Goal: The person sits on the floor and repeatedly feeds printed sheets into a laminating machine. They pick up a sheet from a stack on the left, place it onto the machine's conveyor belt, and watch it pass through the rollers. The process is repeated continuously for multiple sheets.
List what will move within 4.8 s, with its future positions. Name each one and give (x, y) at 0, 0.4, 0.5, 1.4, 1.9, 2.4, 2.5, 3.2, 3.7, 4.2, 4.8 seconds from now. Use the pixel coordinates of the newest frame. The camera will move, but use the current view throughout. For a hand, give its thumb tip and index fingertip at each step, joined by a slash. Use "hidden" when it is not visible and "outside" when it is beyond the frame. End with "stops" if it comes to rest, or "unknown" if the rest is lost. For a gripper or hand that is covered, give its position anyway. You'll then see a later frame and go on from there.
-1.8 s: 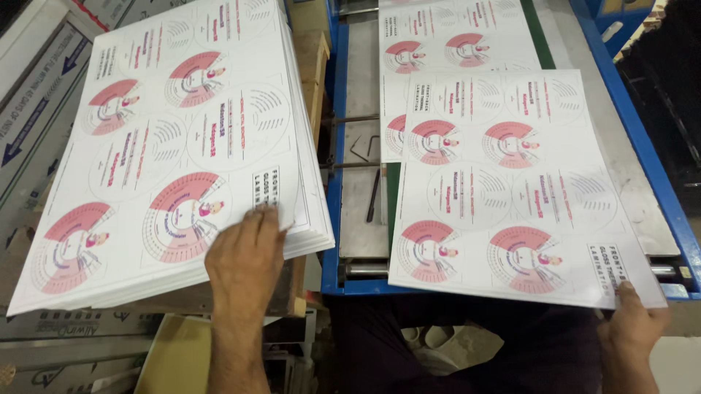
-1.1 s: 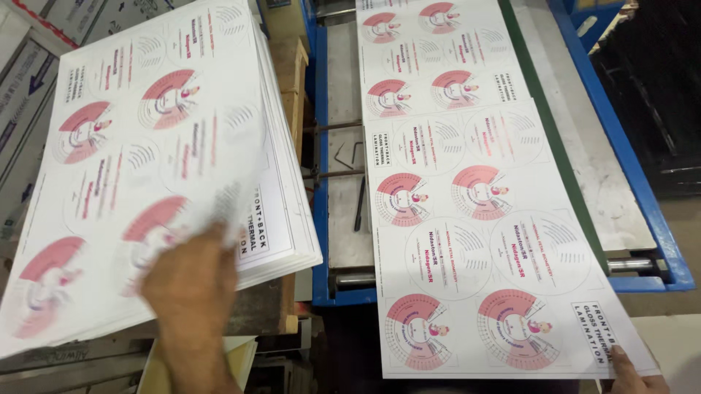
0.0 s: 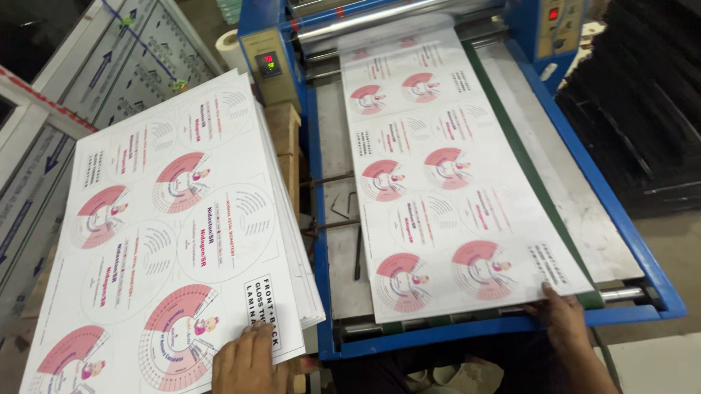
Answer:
white sheet with pink circular prints: (444, 199) (456, 175) (456, 175) (456, 175) (456, 175) (456, 175) (456, 175) (456, 175) (456, 175) hidden hidden
white sheet with pink circular prints: (164, 241) (163, 244) (159, 250) (367, 251) (474, 215) (468, 262) (469, 260) (411, 106) stops
white sheet with pink circular prints: hidden hidden hidden (156, 249) (156, 249) (167, 246) (169, 249) (158, 260) (166, 240) (313, 231) (487, 210)
left hand: (275, 354)/(267, 319) (244, 356)/(239, 323) (238, 357)/(232, 324) (380, 380)/(348, 334) (281, 330)/(271, 310) (271, 339)/(266, 316) (273, 343)/(267, 318) (280, 350)/(269, 316) (230, 334)/(216, 310) (414, 363)/(391, 320) (288, 332)/(282, 303)
right hand: (546, 284)/(542, 280) (541, 308)/(537, 301) (533, 311)/(526, 302) (524, 278)/(520, 267) (584, 277)/(594, 265) (591, 349)/(599, 338) (584, 340)/(590, 329) (543, 293)/(536, 291) (496, 306)/(485, 297) (452, 286)/(441, 272) (579, 273)/(587, 263)

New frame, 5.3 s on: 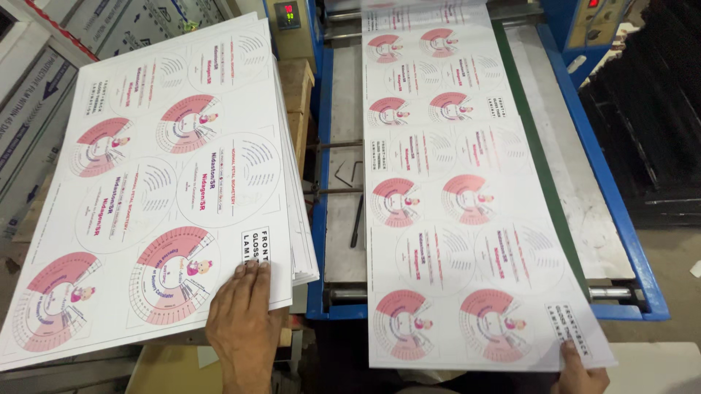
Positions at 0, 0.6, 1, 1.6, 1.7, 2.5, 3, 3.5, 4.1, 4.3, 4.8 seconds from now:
white sheet with pink circular prints: (469, 235) (467, 211) (456, 183) (428, 63) stops
white sheet with pink circular prints: (164, 186) (161, 199) (145, 200) (143, 217) (172, 230) (459, 196) (471, 222) (473, 223) (458, 196) (445, 166) (445, 166)
white sheet with pink circular prints: hidden hidden hidden (278, 250) (278, 250) (278, 250) (157, 184) (165, 188) (152, 193) (138, 195) (203, 217)
left hand: (275, 287)/(264, 266) (280, 296)/(266, 274) (281, 311)/(268, 272) (233, 297)/(229, 270) (289, 303)/(284, 273) (284, 283)/(268, 256) (272, 285)/(266, 267) (263, 292)/(263, 271) (262, 303)/(253, 268) (240, 301)/(230, 270) (326, 301)/(320, 273)
right hand: (569, 340)/(580, 330) (559, 290)/(564, 282) (541, 280)/(537, 276) (495, 280)/(483, 269) (468, 284)/(454, 268) (570, 266)/(581, 254) (578, 319)/(582, 313) (574, 324)/(577, 318) (547, 277)/(542, 274) (540, 286)/(536, 282) (446, 297)/(429, 276)

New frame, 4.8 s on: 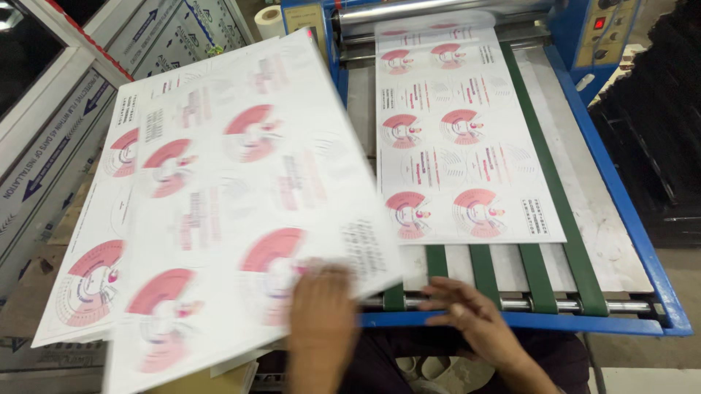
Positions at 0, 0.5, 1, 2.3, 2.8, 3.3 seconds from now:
white sheet with pink circular prints: (241, 208) (403, 207) (490, 204) (471, 196) (442, 182) (442, 182)
white sheet with pink circular prints: (99, 213) (99, 213) (99, 213) (190, 187) (173, 193) (330, 192)
left hand: (342, 300)/(337, 273) (332, 303)/(305, 266) (289, 277)/(285, 260) (292, 288)/(280, 266) (237, 295)/(235, 264) (391, 332)/(363, 283)
right hand: (457, 304)/(440, 284) (539, 271)/(541, 260) (590, 290)/(600, 281) (565, 292)/(564, 288) (520, 299)/(512, 289) (492, 269)/(487, 259)

